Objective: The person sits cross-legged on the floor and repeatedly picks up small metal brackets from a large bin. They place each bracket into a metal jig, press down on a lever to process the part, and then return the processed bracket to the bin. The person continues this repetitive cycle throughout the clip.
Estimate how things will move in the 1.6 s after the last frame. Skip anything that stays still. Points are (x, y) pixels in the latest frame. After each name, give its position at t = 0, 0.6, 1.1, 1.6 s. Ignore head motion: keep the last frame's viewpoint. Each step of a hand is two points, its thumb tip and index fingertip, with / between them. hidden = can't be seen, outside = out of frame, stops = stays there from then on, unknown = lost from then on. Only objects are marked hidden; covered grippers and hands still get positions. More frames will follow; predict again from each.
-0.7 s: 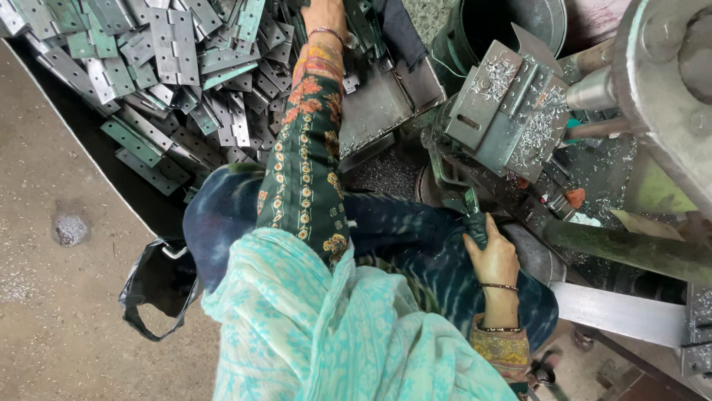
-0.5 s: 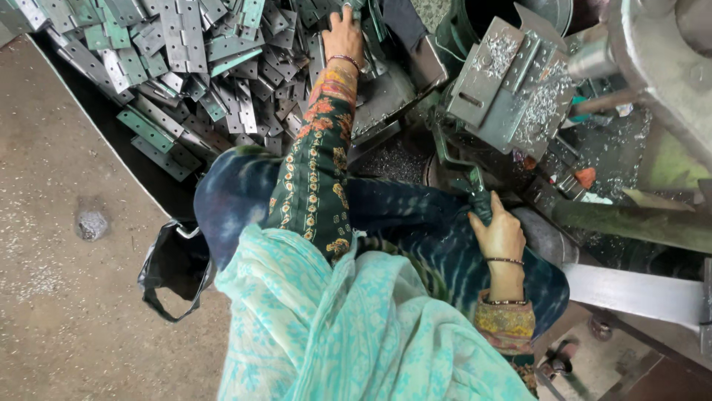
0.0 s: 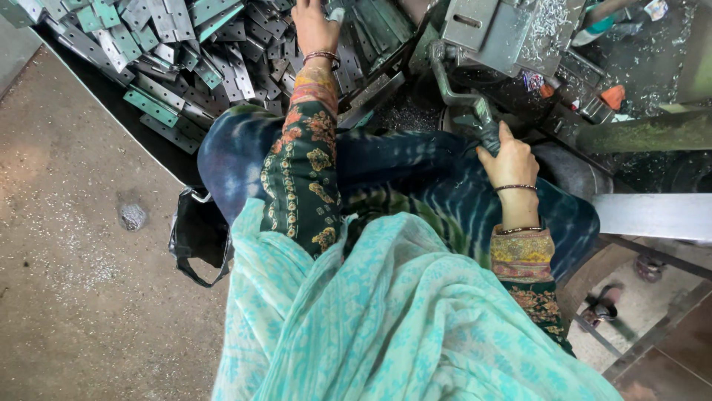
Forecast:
metal hinge with holes: (330, 16) (335, 26) (335, 31) (325, 34)
left hand: (338, 15)/outside (346, 74)/(363, 59) (331, 53)/(327, 21) (329, 75)/(304, 59)

